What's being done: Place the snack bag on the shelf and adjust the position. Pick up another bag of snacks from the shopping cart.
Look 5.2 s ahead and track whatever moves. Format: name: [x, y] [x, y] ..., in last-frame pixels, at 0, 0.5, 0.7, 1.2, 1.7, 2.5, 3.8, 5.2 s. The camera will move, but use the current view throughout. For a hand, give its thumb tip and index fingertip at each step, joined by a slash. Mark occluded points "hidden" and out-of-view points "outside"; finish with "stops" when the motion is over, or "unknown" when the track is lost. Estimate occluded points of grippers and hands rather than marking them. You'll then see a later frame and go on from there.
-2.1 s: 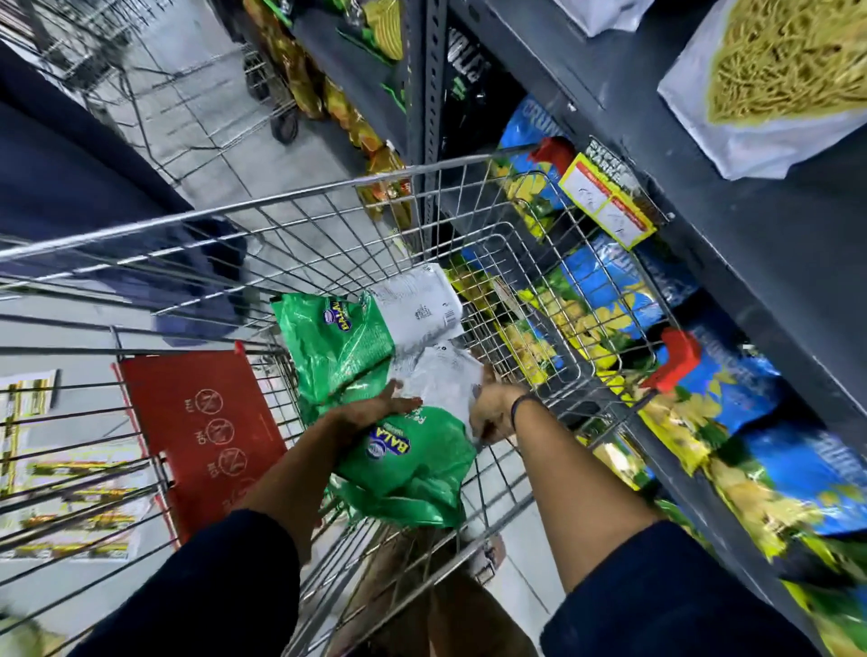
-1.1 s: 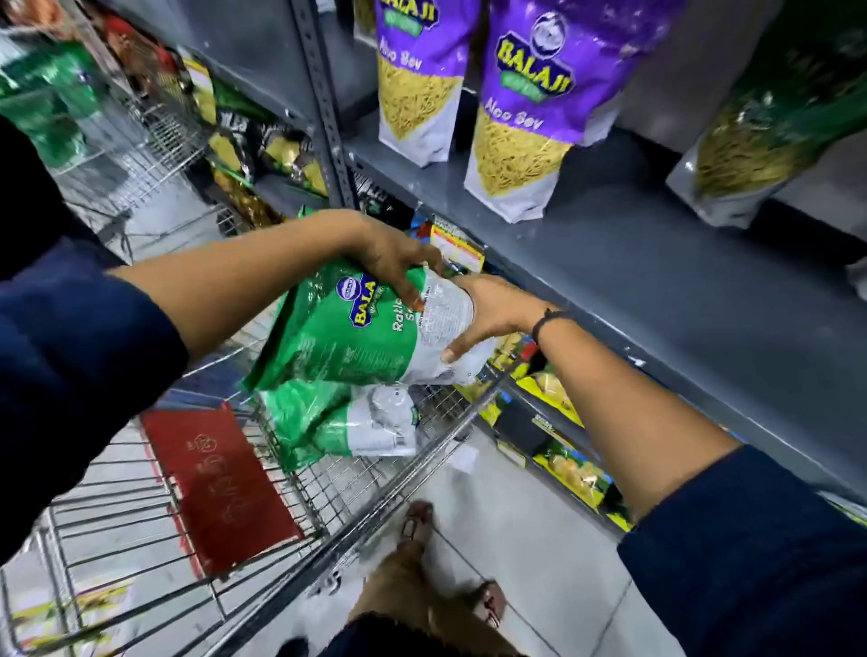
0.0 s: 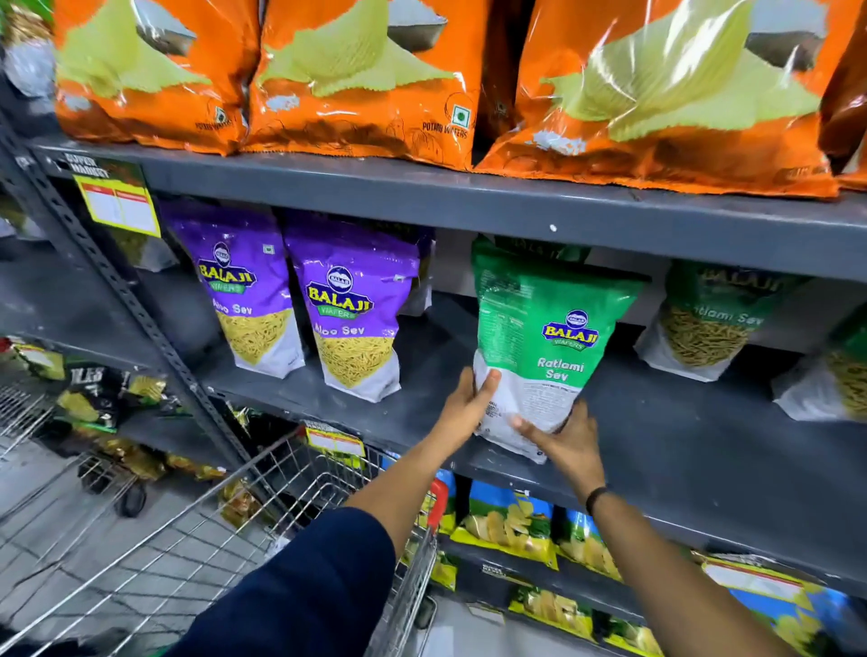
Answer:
green Balaji Ratlami Sev bag: [538, 345] [479, 344] [484, 343] [545, 338] stops
green Balaji Ratlami Sev bag: outside outside outside outside outside outside [213, 648] [771, 386]
left hand: [500, 374]/[495, 376] [456, 355]/[462, 365] [481, 363]/[466, 371] [518, 364]/[516, 378] [501, 322]/[519, 332] [327, 522]/[335, 526] [260, 643]/[263, 645] [701, 397]/[668, 368]
right hand: [506, 415]/[550, 392] [541, 393]/[556, 390] [512, 414]/[549, 397] [518, 405]/[572, 377] [536, 412]/[570, 383] [469, 480]/[473, 447] [264, 625]/[258, 579] [734, 424]/[766, 417]

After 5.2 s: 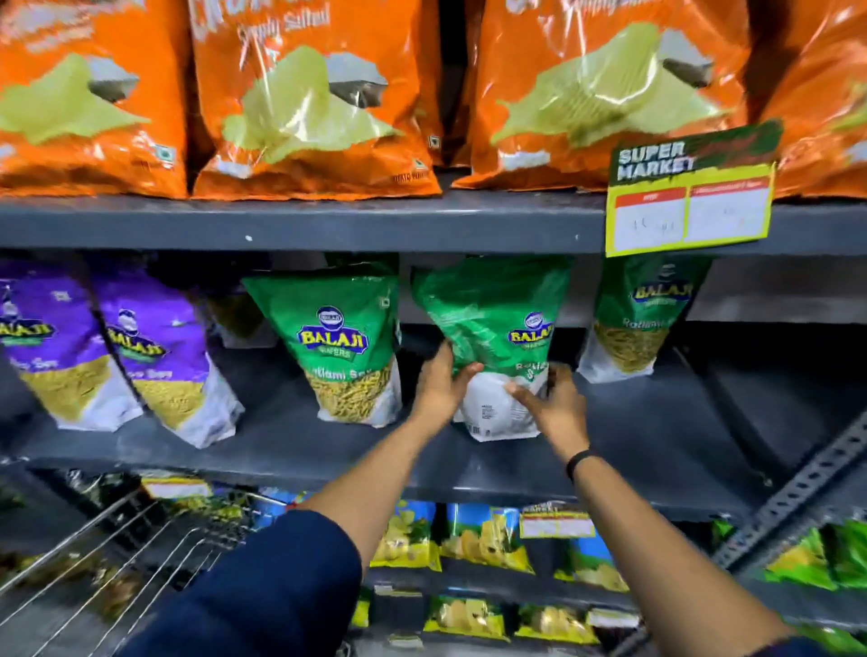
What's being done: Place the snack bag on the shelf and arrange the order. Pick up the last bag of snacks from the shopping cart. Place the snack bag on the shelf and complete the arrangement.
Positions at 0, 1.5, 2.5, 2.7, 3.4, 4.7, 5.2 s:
green Balaji Ratlami Sev bag: outside outside outside outside outside [149, 521] [576, 410]
left hand: [477, 368]/[457, 349] [466, 346]/[476, 359] [145, 539]/[177, 534] outside outside [147, 578]/[99, 514] [552, 458]/[522, 397]
right hand: [507, 386]/[534, 375] [554, 356]/[540, 368] [293, 462]/[297, 470] [119, 587]/[135, 578] outside [213, 601]/[234, 535] [575, 486]/[598, 447]

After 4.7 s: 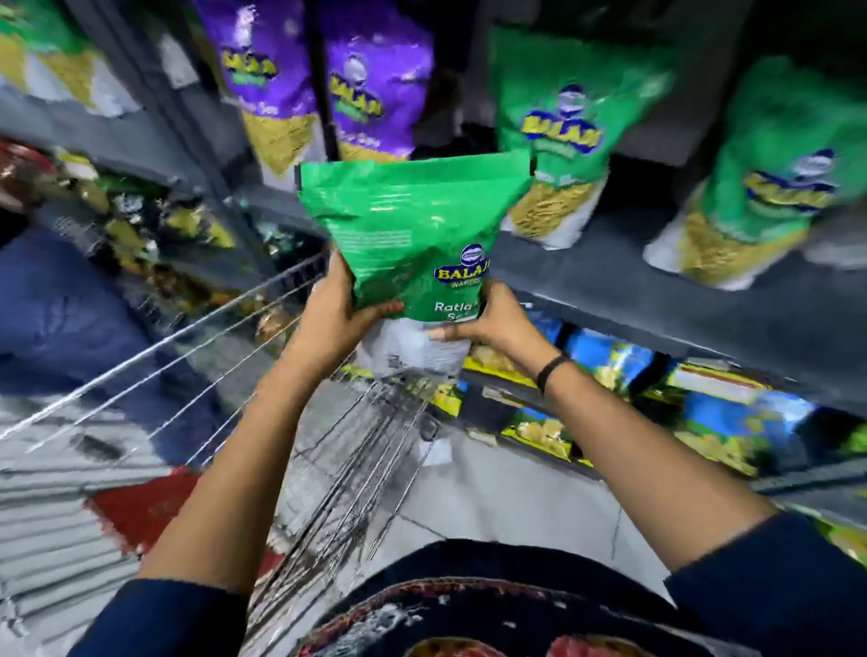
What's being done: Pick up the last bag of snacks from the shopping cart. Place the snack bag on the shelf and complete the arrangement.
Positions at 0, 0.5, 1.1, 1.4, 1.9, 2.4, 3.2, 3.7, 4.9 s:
green Balaji Ratlami Sev bag: [765, 183] [765, 183] [765, 183] [765, 183] [765, 183] [765, 183] [765, 183] outside [786, 218]
green Balaji Ratlami Sev bag: [413, 257] outside outside outside outside outside outside stops
left hand: [400, 304]/[363, 242] [821, 320]/[801, 249] outside outside outside outside outside/[853, 287] [731, 201]/[701, 204] [521, 173]/[534, 182]
right hand: [436, 340]/[447, 299] [827, 357]/[862, 330] outside outside outside outside outside [746, 280]/[804, 241] [562, 214]/[601, 203]

